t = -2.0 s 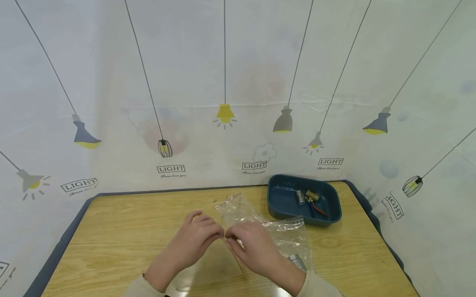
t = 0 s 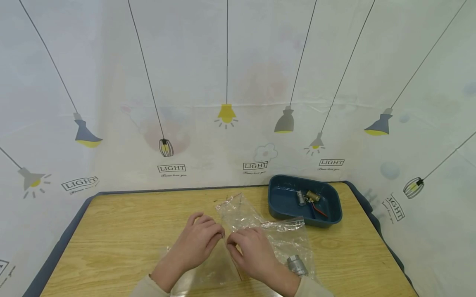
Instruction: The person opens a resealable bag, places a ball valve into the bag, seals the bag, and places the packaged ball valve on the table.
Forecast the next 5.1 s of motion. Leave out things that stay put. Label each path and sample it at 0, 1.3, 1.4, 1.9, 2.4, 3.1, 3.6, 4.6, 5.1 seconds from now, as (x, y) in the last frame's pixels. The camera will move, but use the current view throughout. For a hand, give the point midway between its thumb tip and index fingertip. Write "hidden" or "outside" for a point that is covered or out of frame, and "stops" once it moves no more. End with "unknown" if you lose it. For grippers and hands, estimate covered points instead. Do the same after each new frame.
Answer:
clear resealable bag with red zip line: (205, 268) (203, 265) (203, 265) (201, 257) (201, 258) (201, 257) (201, 260) (204, 271) (202, 265)
left hand: (224, 232) (225, 235) (225, 236) (227, 236) (226, 239) (225, 236) (225, 236) (223, 242) (223, 239)

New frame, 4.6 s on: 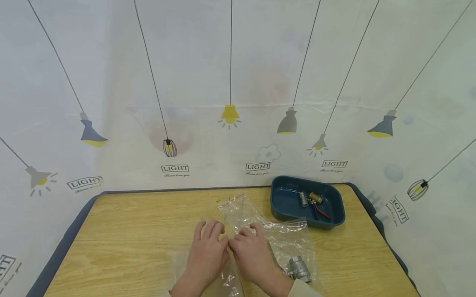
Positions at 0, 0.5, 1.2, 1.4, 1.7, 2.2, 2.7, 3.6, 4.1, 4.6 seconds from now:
clear resealable bag with red zip line: (207, 271) (204, 264) (203, 268) (203, 269) (203, 264) (204, 257) (204, 257) (207, 260) (206, 256) (205, 254)

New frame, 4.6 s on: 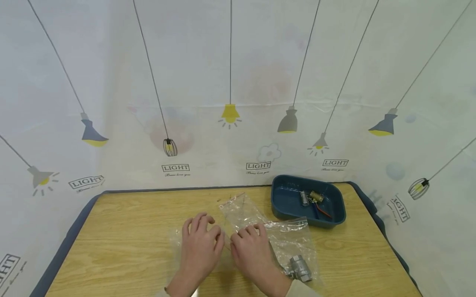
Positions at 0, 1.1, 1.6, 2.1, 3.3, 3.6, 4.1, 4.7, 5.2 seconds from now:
clear resealable bag with red zip line: (206, 253) (207, 253) (209, 253) (207, 253) (215, 247) (215, 238) (214, 237) (213, 247) (210, 247)
left hand: (222, 232) (217, 229) (216, 228) (219, 230) (221, 239) (211, 238) (215, 241) (217, 251) (218, 246)
right hand: (234, 238) (242, 243) (245, 245) (237, 243) (241, 240) (247, 240) (241, 234) (248, 229) (241, 232)

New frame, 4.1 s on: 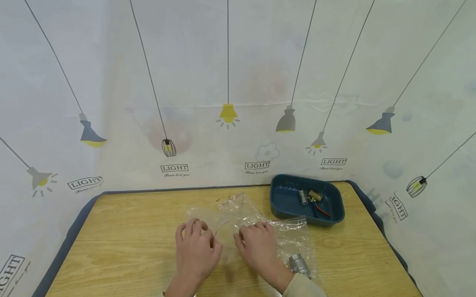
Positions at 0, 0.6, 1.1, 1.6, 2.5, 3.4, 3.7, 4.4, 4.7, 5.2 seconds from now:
clear resealable bag with red zip line: (213, 237) (212, 247) (209, 246) (205, 245) (201, 243) stops
left hand: (214, 240) (216, 250) (217, 245) (216, 242) stops
right hand: (240, 234) (247, 229) (240, 232) (238, 235) (278, 209) (298, 198) (301, 200) (296, 197) (295, 198) (294, 202)

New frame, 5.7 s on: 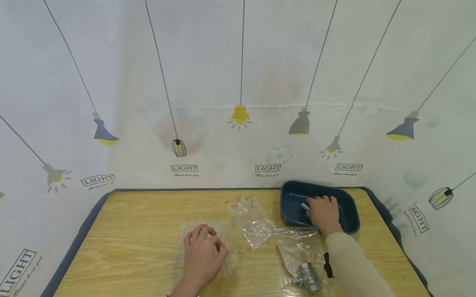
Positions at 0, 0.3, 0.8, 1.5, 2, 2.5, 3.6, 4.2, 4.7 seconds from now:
clear resealable bag with red zip line: (207, 249) (207, 249) (205, 248) (207, 248) (211, 249) (210, 251) (206, 256) (211, 261) (210, 262)
small silver ball valve with blue handle: (307, 207) (302, 203) (287, 204) (246, 236) (237, 246) (237, 249) (235, 253) (235, 261) (233, 260)
right hand: (304, 204) (300, 200) (284, 200) (246, 229) (240, 240) (236, 243) (236, 252) (235, 251) (233, 242)

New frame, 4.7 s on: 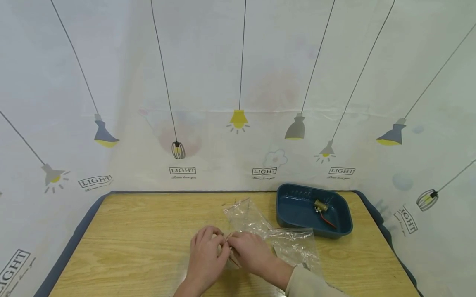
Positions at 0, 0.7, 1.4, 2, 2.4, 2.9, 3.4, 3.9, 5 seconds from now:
clear resealable bag with red zip line: (208, 262) (211, 262) (213, 261) (217, 260) (219, 259) (221, 256) (222, 254) stops
small silver ball valve with blue handle: (231, 260) (227, 259) (224, 259) (223, 258) (218, 257) (216, 260) (217, 260) (217, 256) (223, 257)
left hand: (228, 242) (228, 238) (227, 237) (223, 236) (217, 231) (218, 213) (225, 216) (217, 218) (215, 232)
right hand: (231, 243) (236, 242) (236, 252) (236, 241) (233, 236) (234, 236) (235, 238) (244, 231) (253, 223)

